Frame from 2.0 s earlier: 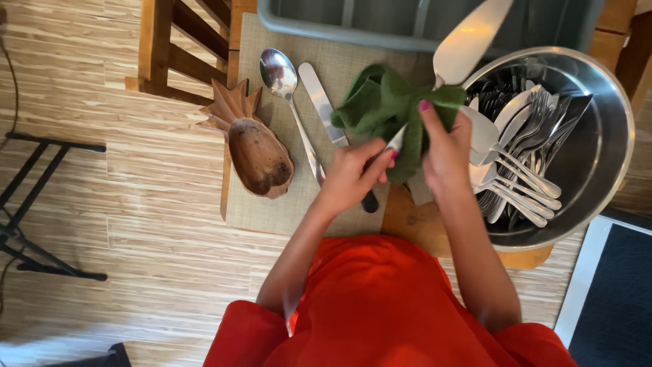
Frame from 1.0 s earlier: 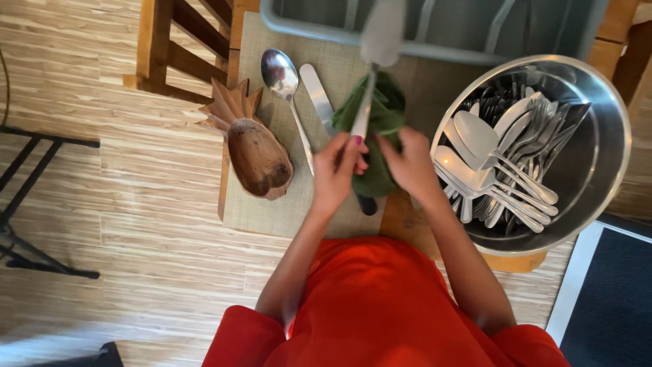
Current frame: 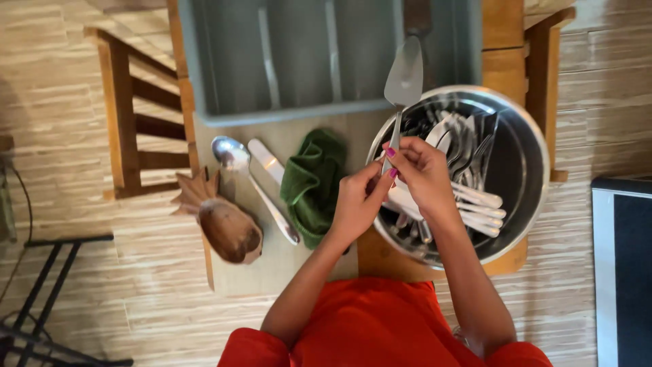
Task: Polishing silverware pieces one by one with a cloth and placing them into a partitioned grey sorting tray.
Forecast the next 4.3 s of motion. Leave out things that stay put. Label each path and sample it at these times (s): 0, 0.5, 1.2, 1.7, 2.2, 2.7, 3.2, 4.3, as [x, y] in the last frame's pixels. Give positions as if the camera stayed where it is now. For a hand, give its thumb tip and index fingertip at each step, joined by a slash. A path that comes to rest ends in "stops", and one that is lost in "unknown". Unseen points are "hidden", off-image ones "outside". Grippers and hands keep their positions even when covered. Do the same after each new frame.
rounded steel cake server: [400, 106] [417, 43] [405, 39] [405, 45] [405, 40] [416, 37] stops
left hand: [390, 175]/[389, 182] [426, 100]/[417, 104] [423, 69]/[417, 53] [415, 89]/[411, 74] [417, 88]/[412, 66] [449, 82]/[455, 52] [441, 187]/[448, 176] [418, 207]/[419, 203]
right hand: [390, 150]/[386, 149] [423, 78]/[417, 82] [416, 77]/[412, 79] [412, 87]/[413, 80] [412, 80]/[414, 71] [455, 72]/[456, 61] [461, 187]/[462, 179] [436, 198]/[442, 194]

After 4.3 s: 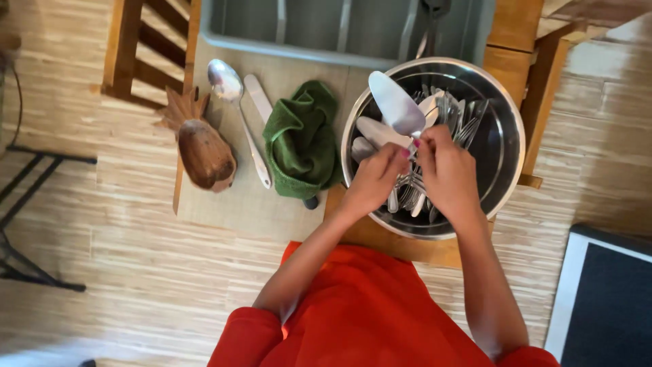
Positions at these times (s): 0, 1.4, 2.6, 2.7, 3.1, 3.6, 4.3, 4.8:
green cloth: [302, 141] [274, 121] [287, 96] [304, 91] [320, 97] [396, 112] [408, 119] [391, 112]
oval steel cake server: [413, 127] [249, 113] [287, 104] [291, 108] [340, 108] [413, 137] [427, 144] [402, 139]
left hand: [402, 153]/[404, 155] [236, 113]/[246, 118] [273, 113]/[274, 127] [280, 112]/[285, 125] [323, 118]/[331, 129] [399, 149]/[398, 155] [418, 160]/[420, 164] [391, 153]/[391, 158]
right hand: [419, 146]/[426, 144] [299, 104]/[300, 97] [293, 100]/[293, 96] [316, 89]/[318, 84] [333, 120]/[331, 115] [442, 129]/[437, 127] [467, 116]/[462, 112] [436, 116]/[433, 115]

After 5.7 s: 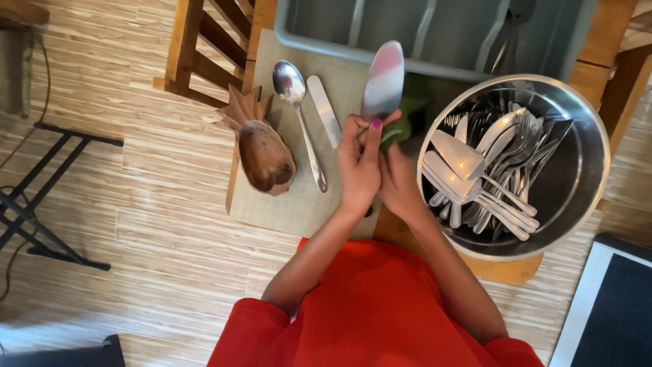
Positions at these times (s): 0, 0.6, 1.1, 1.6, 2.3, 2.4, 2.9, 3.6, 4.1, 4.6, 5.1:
green cloth: [402, 122] [375, 119] stops
oval steel cake server: [378, 110] [365, 112] [440, 120] [462, 99] [450, 89] [449, 89] [454, 89] [463, 77] [471, 77] stops
left hand: [375, 126]/[372, 134] [347, 110]/[345, 116] [468, 102]/[461, 102] [514, 91]/[514, 70] [503, 76]/[498, 64] [500, 76]/[495, 63] [491, 81]/[494, 64] [512, 70]/[516, 57] [571, 95]/[574, 88] [530, 190]/[536, 181] [534, 179]/[542, 173]
right hand: [379, 153]/[381, 127] [372, 142]/[371, 120] [462, 118]/[454, 120] [512, 85]/[506, 90] [487, 77]/[481, 71] [488, 78]/[487, 61] [494, 72]/[501, 43] [510, 85]/[513, 57] [573, 109]/[578, 82] [530, 206]/[532, 194] [502, 212]/[510, 196]

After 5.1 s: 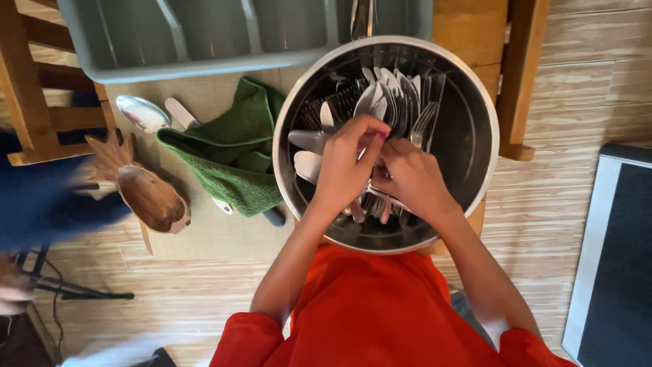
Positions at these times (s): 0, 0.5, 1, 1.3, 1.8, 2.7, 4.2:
green cloth: [232, 151] [232, 151] [232, 151] [232, 151] [232, 151] [139, 130] [163, 135]
triangular steel cake server: [331, 148] [386, 71] [371, 80] [276, 110] [139, 144] [152, 121] [154, 134]
left hand: [378, 137]/[384, 128] [379, 85]/[382, 78] [373, 95]/[377, 89] [283, 126]/[293, 125] [142, 152]/[150, 139] [156, 122]/[176, 127] [154, 128]/[184, 145]
right hand: [377, 176]/[380, 156] [398, 120]/[405, 106] [378, 115]/[383, 113] [297, 153]/[301, 149] [183, 148]/[178, 141] [164, 121]/[156, 114] [173, 102]/[181, 91]

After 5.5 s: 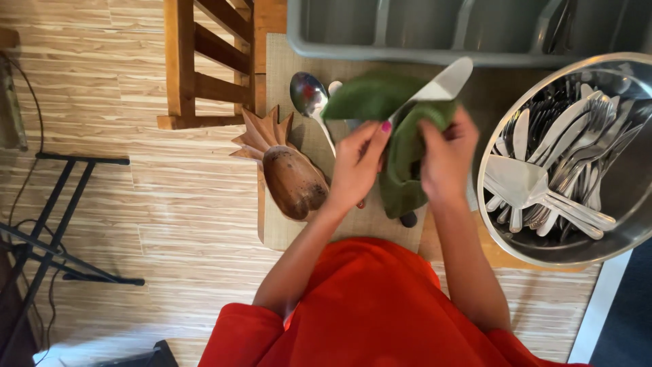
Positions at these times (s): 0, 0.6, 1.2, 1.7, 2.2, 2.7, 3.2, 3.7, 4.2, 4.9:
green cloth: [399, 133] [394, 140] [392, 154] stops
triangular steel cake server: [407, 107] [380, 104] [381, 126] [486, 134] [565, 61] outside outside outside [548, 4] [548, 4]
left hand: [387, 128]/[388, 146] [371, 119]/[376, 136] [378, 148]/[378, 128] [495, 163]/[489, 143] [579, 103]/[582, 75] [588, 36]/outside [552, 41]/[546, 5] [545, 56]/[533, 14] [571, 68]/[561, 21] [595, 161]/[602, 146]
right hand: [422, 121]/[427, 110] [400, 137]/[399, 127] [410, 161]/[415, 136] [492, 180]/[490, 169] [554, 105]/[546, 95] [548, 40]/[539, 49] [528, 37]/[521, 36] [522, 45]/[524, 38] [564, 43]/[570, 29] [623, 163]/[624, 149]

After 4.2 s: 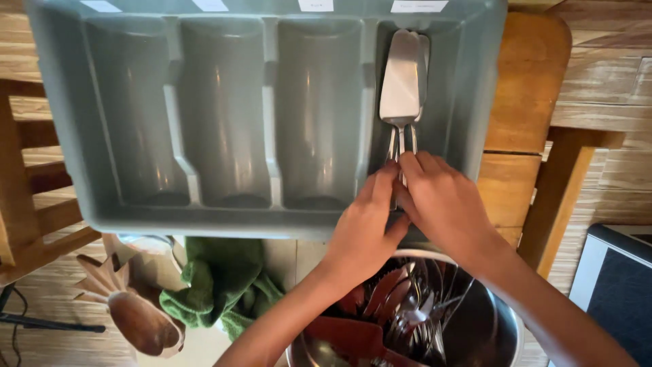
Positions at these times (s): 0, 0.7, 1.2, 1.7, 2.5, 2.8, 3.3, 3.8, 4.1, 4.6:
green cloth: [219, 285] [219, 285] [219, 285] [219, 285] [219, 285] [219, 285] [219, 285] [219, 285] [234, 322] [232, 340]
triangular steel cake server: [367, 345] [367, 345] hidden hidden outside outside outside [185, 335] [199, 332] [245, 324]
left hand: [405, 219]/[394, 164] [400, 346]/[402, 336] outside outside outside/[366, 349] outside outside/[338, 365] [185, 328]/[186, 315] [189, 321]/[200, 311] [228, 303]/[254, 315]
right hand: [401, 187]/[407, 172] [420, 361]/[421, 347] outside outside outside outside outside/[363, 366] [228, 299]/[223, 286] [278, 322]/[280, 320] [245, 327]/[230, 330]

